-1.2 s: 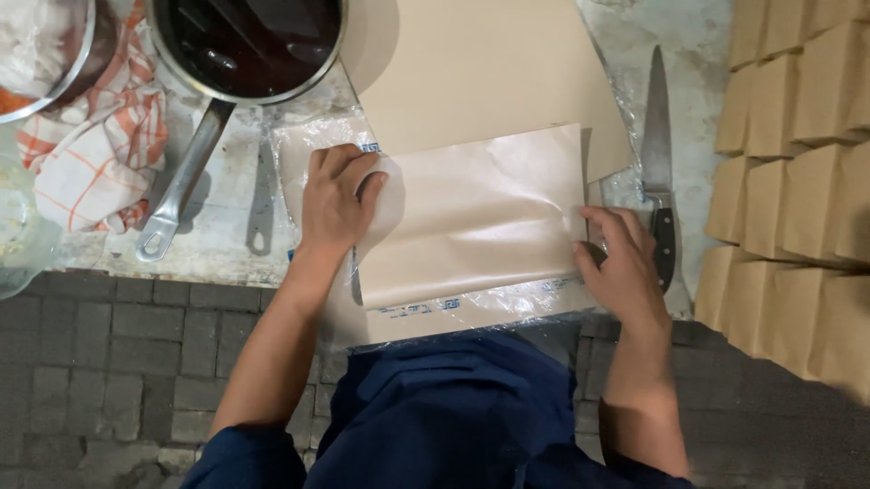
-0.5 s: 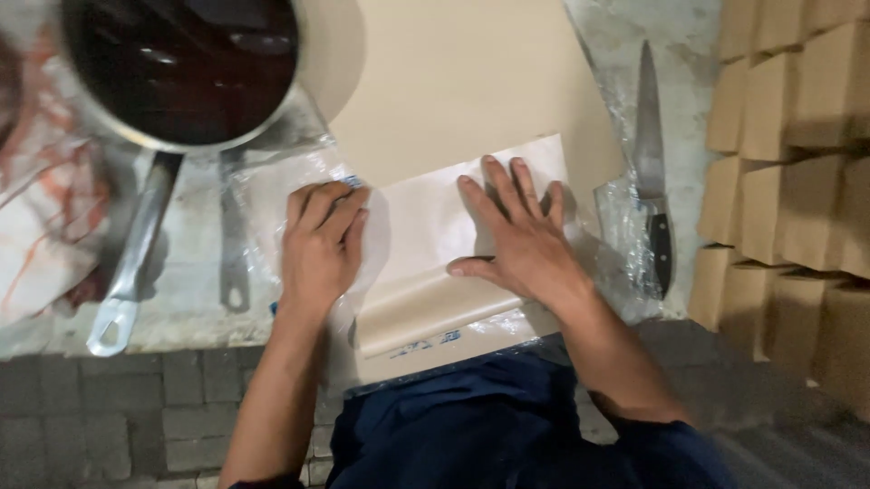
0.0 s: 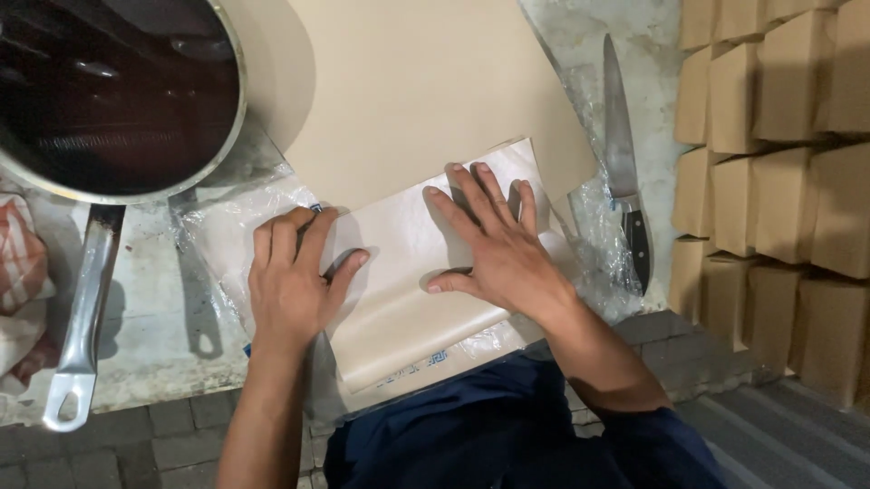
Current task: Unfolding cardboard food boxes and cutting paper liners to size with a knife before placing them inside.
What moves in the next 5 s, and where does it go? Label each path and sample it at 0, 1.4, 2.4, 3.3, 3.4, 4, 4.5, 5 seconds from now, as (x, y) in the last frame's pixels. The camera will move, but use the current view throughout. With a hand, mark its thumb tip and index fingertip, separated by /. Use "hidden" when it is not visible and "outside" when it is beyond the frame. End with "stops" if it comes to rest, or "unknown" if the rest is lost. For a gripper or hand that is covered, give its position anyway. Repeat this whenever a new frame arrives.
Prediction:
folded glossy beige paper liner sheet: (438, 261) (429, 259) (429, 249) (446, 252) (436, 249) (445, 263) (451, 269) (460, 262)
left hand: (363, 250)/(333, 211) (359, 244)/(332, 209) (440, 309)/(380, 206) (441, 337)/(420, 225) (434, 326)/(403, 219) (439, 327)/(400, 217) (442, 332)/(407, 220) (444, 345)/(421, 232)
right hand: (426, 295)/(433, 195) (473, 237)/(506, 166) (473, 229)/(506, 165) (472, 251)/(500, 184) (449, 293)/(453, 231) (491, 323)/(479, 274) (521, 320)/(535, 270) (550, 326)/(557, 269)

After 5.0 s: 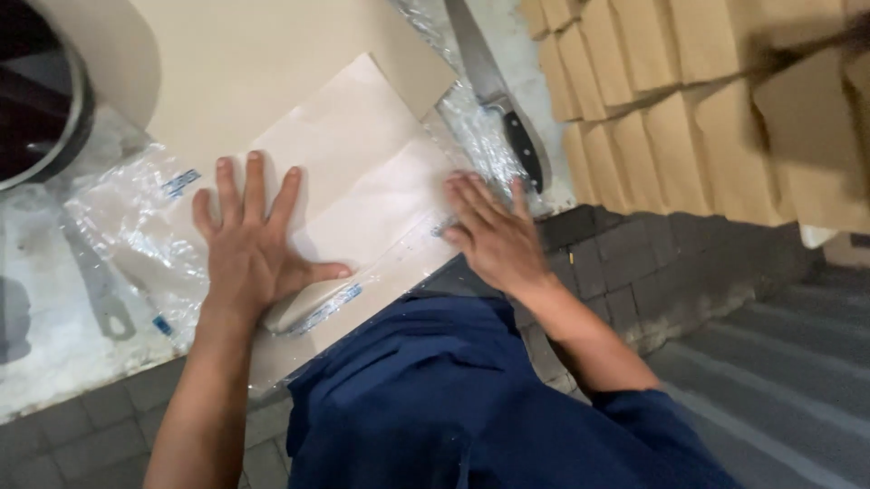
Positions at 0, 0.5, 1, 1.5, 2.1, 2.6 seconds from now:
folded glossy beige paper liner sheet: (340, 190) (315, 189) (311, 196) (317, 178) (331, 171) (287, 181)
left hand: (348, 277)/(297, 171) (374, 262)/(333, 171) (317, 326)/(284, 236) (319, 332)/(267, 233) (334, 319)/(314, 238) (337, 310)/(302, 265)
right hand: (441, 232)/(446, 184) (380, 289)/(372, 232) (424, 236)/(413, 185) (422, 214)/(418, 157) (432, 195)/(430, 153) (505, 159)/(524, 114)

